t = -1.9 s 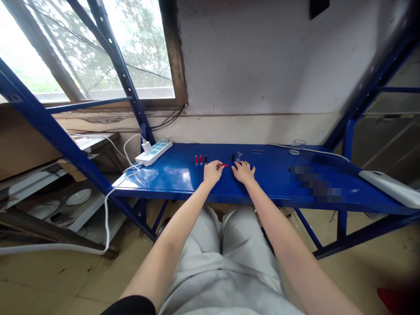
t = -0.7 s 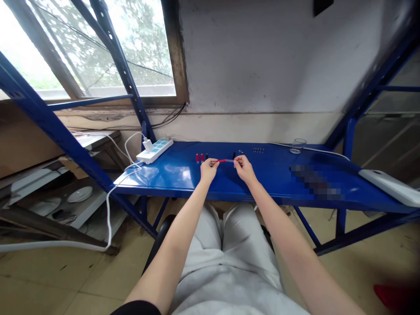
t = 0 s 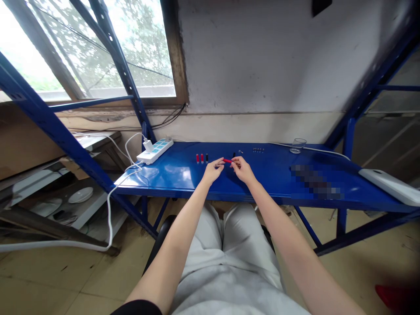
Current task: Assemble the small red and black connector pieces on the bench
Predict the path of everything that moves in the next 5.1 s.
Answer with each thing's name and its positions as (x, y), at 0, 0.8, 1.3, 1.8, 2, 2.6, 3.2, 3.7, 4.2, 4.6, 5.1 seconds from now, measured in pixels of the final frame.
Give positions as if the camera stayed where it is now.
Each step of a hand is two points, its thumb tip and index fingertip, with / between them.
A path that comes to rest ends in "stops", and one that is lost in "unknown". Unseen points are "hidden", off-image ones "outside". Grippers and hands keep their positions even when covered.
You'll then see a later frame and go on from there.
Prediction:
red connector sleeve: (227, 161) (229, 161) (230, 160) (217, 160) (212, 159) stops
black connector sleeve: (234, 155) (234, 155) (234, 155) (234, 155) (234, 155) (234, 155) (236, 155) (229, 162) (225, 165) (220, 163) (221, 162)
translucent connector insert: (232, 162) hidden hidden hidden hidden (211, 163) hidden hidden hidden hidden hidden
translucent connector insert: (240, 152) (240, 152) (240, 152) (240, 152) (240, 152) (240, 152) hidden hidden hidden (231, 159) (229, 161)
left hand: (223, 166)/(224, 158) (225, 166)/(227, 158) (218, 161)/(220, 159) (198, 159)/(203, 160) (199, 159)/(204, 161) (200, 160)/(204, 161) (216, 162)/(218, 167) (223, 166)/(227, 157) (224, 167)/(225, 164) (219, 163)/(217, 162) (219, 162)/(218, 161)
right hand: (232, 164)/(232, 161) (230, 166)/(229, 162) (230, 164)/(231, 165) (215, 164)/(217, 165) (210, 163)/(213, 164) (221, 161)/(221, 162) (232, 159)/(237, 157) (228, 163)/(230, 166) (228, 167)/(227, 167) (228, 163)/(229, 164) (231, 163)/(230, 162)

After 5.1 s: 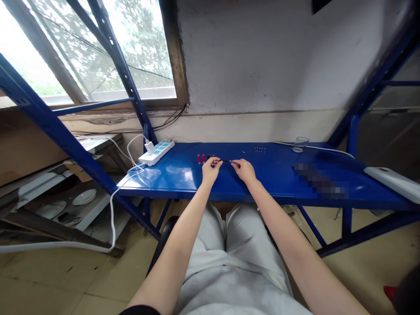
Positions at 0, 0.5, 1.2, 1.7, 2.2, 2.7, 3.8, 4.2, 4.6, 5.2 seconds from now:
translucent connector insert: (231, 161) (232, 161) hidden hidden hidden hidden (220, 162) stops
left hand: (221, 162)/(220, 161) (224, 164)/(223, 162) (225, 165)/(224, 162) (225, 165)/(225, 163) (222, 162)/(223, 161) (209, 159)/(212, 158) (221, 165)/(223, 168) (222, 167)/(224, 169) (221, 167)/(224, 169) (219, 165)/(221, 167)
right hand: (233, 163)/(232, 162) (235, 162)/(234, 160) (234, 164)/(231, 159) (233, 165)/(230, 160) (229, 166)/(228, 164) (222, 163)/(223, 163) (230, 164)/(229, 163) (231, 167)/(229, 168) stops

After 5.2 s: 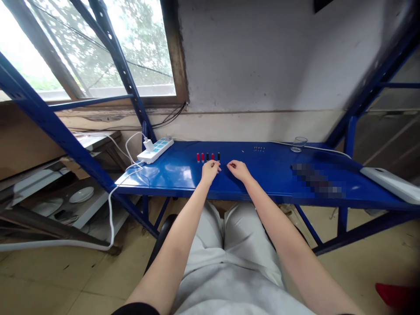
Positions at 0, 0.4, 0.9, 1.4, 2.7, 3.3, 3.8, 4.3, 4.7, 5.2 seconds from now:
translucent connector insert: (219, 161) (219, 161) hidden hidden (227, 161) (227, 159) (224, 160) (226, 160) (224, 160) (227, 156)
left hand: (218, 164)/(220, 166) (207, 160)/(211, 161) (209, 161)/(212, 162) (220, 161)/(220, 162) (221, 160)/(220, 163) (217, 157)/(220, 167) (214, 157)/(217, 165) (217, 158)/(219, 162) (214, 157)/(216, 165) (213, 156)/(215, 163)
right hand: (229, 166)/(227, 167) (220, 165)/(221, 163) (218, 161)/(219, 161) (226, 164)/(225, 164) (230, 158)/(230, 166) (228, 158)/(227, 166) (226, 160)/(224, 160) (226, 158)/(227, 168) (226, 159)/(227, 168) (234, 156)/(232, 166)

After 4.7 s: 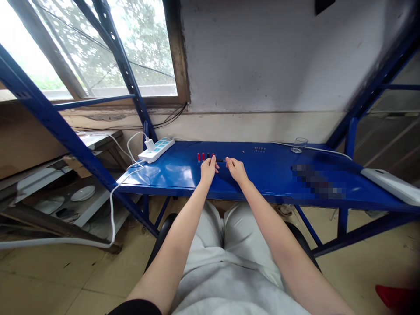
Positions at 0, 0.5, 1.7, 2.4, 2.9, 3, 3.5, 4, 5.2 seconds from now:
black connector sleeve: (219, 161) (219, 161) (221, 165) (223, 164) (241, 152) stops
translucent connector insert: (225, 160) (227, 156) (221, 159) hidden hidden hidden hidden (246, 152) (247, 151)
left hand: (215, 156)/(217, 165) (214, 156)/(216, 163) (222, 160)/(220, 166) (220, 161)/(219, 163) (217, 162)/(218, 164) (218, 162)/(219, 164) (219, 164)/(221, 166) (210, 160)/(213, 162) (218, 159)/(212, 151)
right hand: (227, 158)/(228, 168) (235, 155)/(233, 165) (222, 165)/(223, 166) (221, 167)/(222, 167) (241, 155)/(242, 156) (241, 155)/(242, 156) (244, 157)/(244, 156) (245, 159)/(244, 158) (240, 161)/(236, 160)

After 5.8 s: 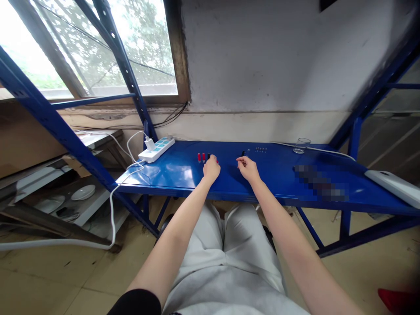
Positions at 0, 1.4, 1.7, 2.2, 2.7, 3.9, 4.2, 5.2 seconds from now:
red connector sleeve: hidden (225, 163) (225, 163) (222, 163) (219, 163) (232, 164) (245, 157) (244, 157)
right hand: (239, 162)/(236, 161) (231, 164)/(231, 162) (232, 163)/(232, 168) (231, 164)/(231, 163) (234, 162)/(232, 162) (231, 165)/(230, 165) (243, 159)/(243, 161) (243, 159)/(244, 160)

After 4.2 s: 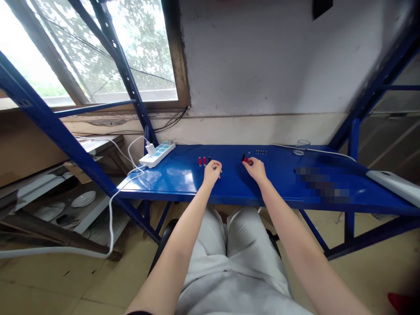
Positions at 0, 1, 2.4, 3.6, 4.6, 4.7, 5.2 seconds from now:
black connector with clear insert: (209, 159) (209, 159) hidden hidden (221, 163) (223, 163) (225, 165)
left hand: (222, 166)/(221, 167) (222, 166)/(221, 167) (214, 162)/(214, 162) (216, 167)/(210, 153) (218, 162)/(220, 160) (219, 163)/(220, 161) (224, 166)/(224, 165)
right hand: (244, 162)/(245, 164) (243, 162)/(245, 163) (247, 162)/(249, 164) (233, 165)/(231, 167) (232, 166)/(232, 169) (231, 166)/(231, 170) (233, 165)/(235, 172)

